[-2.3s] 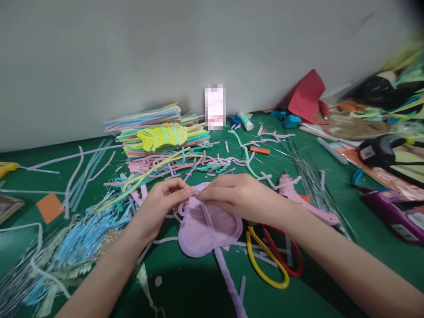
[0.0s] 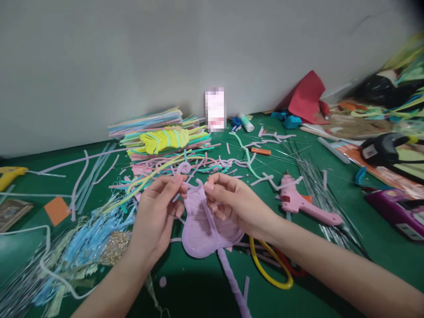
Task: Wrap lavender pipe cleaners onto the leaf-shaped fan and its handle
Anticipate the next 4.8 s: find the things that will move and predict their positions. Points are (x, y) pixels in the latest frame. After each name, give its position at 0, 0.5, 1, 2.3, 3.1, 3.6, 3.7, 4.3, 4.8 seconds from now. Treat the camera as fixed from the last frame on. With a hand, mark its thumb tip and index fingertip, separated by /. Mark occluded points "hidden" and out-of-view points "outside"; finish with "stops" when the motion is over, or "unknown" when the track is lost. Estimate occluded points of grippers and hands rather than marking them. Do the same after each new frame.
lavender leaf-shaped fan: (213, 227) (211, 228) (210, 230) (211, 222) (211, 223) (211, 223) (211, 224) (206, 216) (204, 213)
left hand: (186, 178)/(183, 185) (202, 206)/(195, 219) (199, 191)/(195, 204) (198, 198)/(204, 192) (193, 197)/(197, 198) (199, 199)/(199, 199) (198, 198)/(197, 199) (205, 193)/(201, 197) (200, 187)/(199, 192)
right hand: (204, 186)/(207, 190) (209, 224)/(202, 232) (209, 201)/(207, 211) (214, 194)/(205, 195) (210, 195)/(206, 196) (212, 195)/(207, 197) (213, 195)/(209, 198) (208, 196)/(202, 194) (198, 188)/(201, 188)

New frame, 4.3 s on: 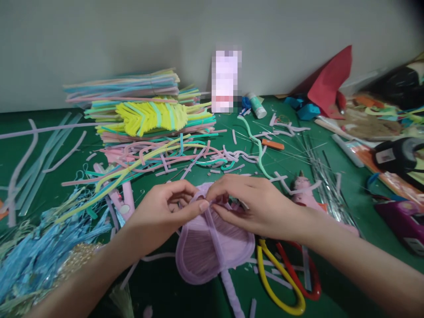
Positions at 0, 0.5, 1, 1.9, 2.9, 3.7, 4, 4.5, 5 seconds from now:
left hand: (213, 203)/(203, 205) (206, 197)/(202, 200) (208, 212)/(204, 215) (194, 177)/(190, 183) (199, 212)/(193, 221) (203, 203)/(202, 187) (198, 200)/(199, 192) (196, 201)/(198, 191) (198, 200)/(196, 193)
right hand: (216, 209)/(207, 206) (207, 202)/(208, 198) (210, 211)/(211, 216) (207, 193)/(208, 186) (200, 213)/(206, 219) (216, 191)/(217, 199) (214, 188)/(212, 193) (210, 185)/(207, 190) (209, 191)/(210, 195)

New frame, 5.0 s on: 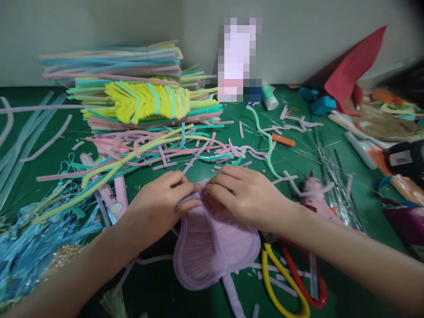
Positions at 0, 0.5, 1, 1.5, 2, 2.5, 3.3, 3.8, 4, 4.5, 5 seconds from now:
lavender leaf-shaped fan: (215, 240) (215, 240) (217, 241) (216, 239) (226, 260) (236, 294) (221, 265) (224, 267) (225, 265) (225, 268) (225, 275)
left hand: (200, 200)/(197, 191) (193, 199)/(202, 188) (194, 196)/(200, 189) (196, 199)/(199, 179) (206, 212)/(202, 202) (209, 257)/(212, 211) (210, 205)/(206, 199) (214, 198)/(210, 190) (214, 200)/(210, 190) (215, 201)/(213, 192) (217, 204)/(213, 201)
right hand: (213, 191)/(213, 194) (213, 192)/(214, 194) (220, 183)/(216, 187) (201, 190)/(202, 180) (218, 204)/(215, 199) (225, 234)/(216, 211) (215, 196)/(212, 171) (237, 203)/(226, 197) (230, 208)/(231, 197) (236, 201)/(228, 196) (241, 212)/(227, 207)

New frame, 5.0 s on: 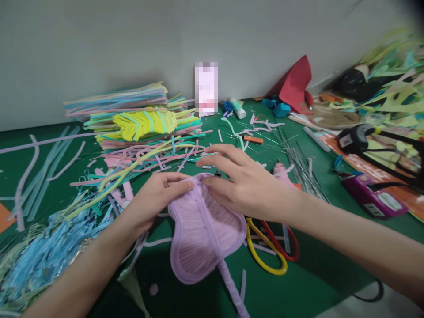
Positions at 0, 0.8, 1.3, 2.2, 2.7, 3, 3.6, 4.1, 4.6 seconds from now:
lavender leaf-shaped fan: (208, 229) (207, 228) (208, 223) (214, 223) (210, 223) (209, 227) (213, 228) (215, 233) (216, 235)
left hand: (198, 183)/(198, 185) (196, 187)/(195, 185) (194, 177)/(192, 181) (201, 191)/(200, 181) (196, 188)/(195, 184) (194, 189)/(194, 184) (192, 200)/(194, 194) (190, 201)/(192, 199) (191, 199)/(190, 204)
right hand: (212, 183)/(206, 185) (208, 185)/(206, 185) (193, 188)/(191, 187) (215, 184)/(208, 180) (201, 186)/(192, 187) (191, 185)/(187, 180) (201, 184)/(198, 186) (204, 187)/(199, 188) (201, 192)/(197, 192)

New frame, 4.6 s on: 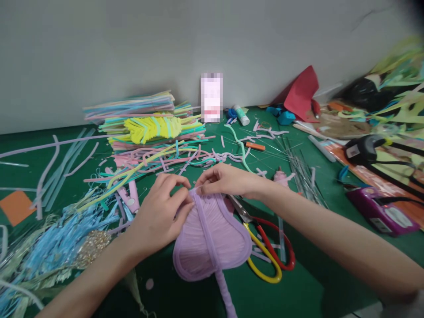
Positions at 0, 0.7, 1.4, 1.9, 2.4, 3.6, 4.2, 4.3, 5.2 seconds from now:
lavender leaf-shaped fan: (210, 237) (212, 237) (212, 239) (214, 242) (209, 226) (204, 230) (201, 226) (199, 225) (166, 162)
left hand: (189, 201)/(188, 205) (199, 208)/(191, 191) (196, 208)/(198, 206) (202, 216)/(198, 194) (201, 194)/(198, 188) (197, 194)/(193, 190) (190, 183)/(188, 187) (185, 177)/(185, 186) (75, 108)/(104, 140)
right hand: (199, 195)/(196, 194) (203, 193)/(202, 194) (202, 195)/(201, 196) (205, 200)/(203, 199) (198, 183)/(199, 181) (194, 188)/(194, 185) (207, 167)/(202, 167) (201, 186)/(200, 175) (208, 199)/(203, 195)

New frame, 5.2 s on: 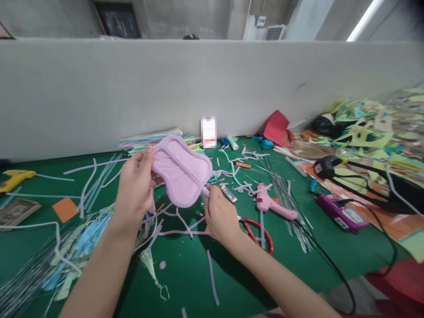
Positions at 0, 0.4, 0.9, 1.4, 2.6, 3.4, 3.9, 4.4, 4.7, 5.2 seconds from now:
lavender leaf-shaped fan: (182, 170) (206, 160) (199, 153) (192, 163) (180, 159) (173, 162) (177, 170) (198, 210) (203, 208) (205, 203)
left hand: (155, 145)/(159, 157) (189, 147)/(194, 151) (185, 154)/(181, 147) (183, 164)/(179, 155) (174, 163)/(171, 153) unknown
right hand: (206, 198)/(203, 196) (207, 187)/(200, 188) (200, 201)/(195, 193) (198, 214)/(193, 201) (205, 191)/(193, 201) (200, 191)/(190, 205) (198, 213)/(195, 225) (217, 188)/(213, 188) (212, 195)/(210, 195) (207, 182)/(204, 187)

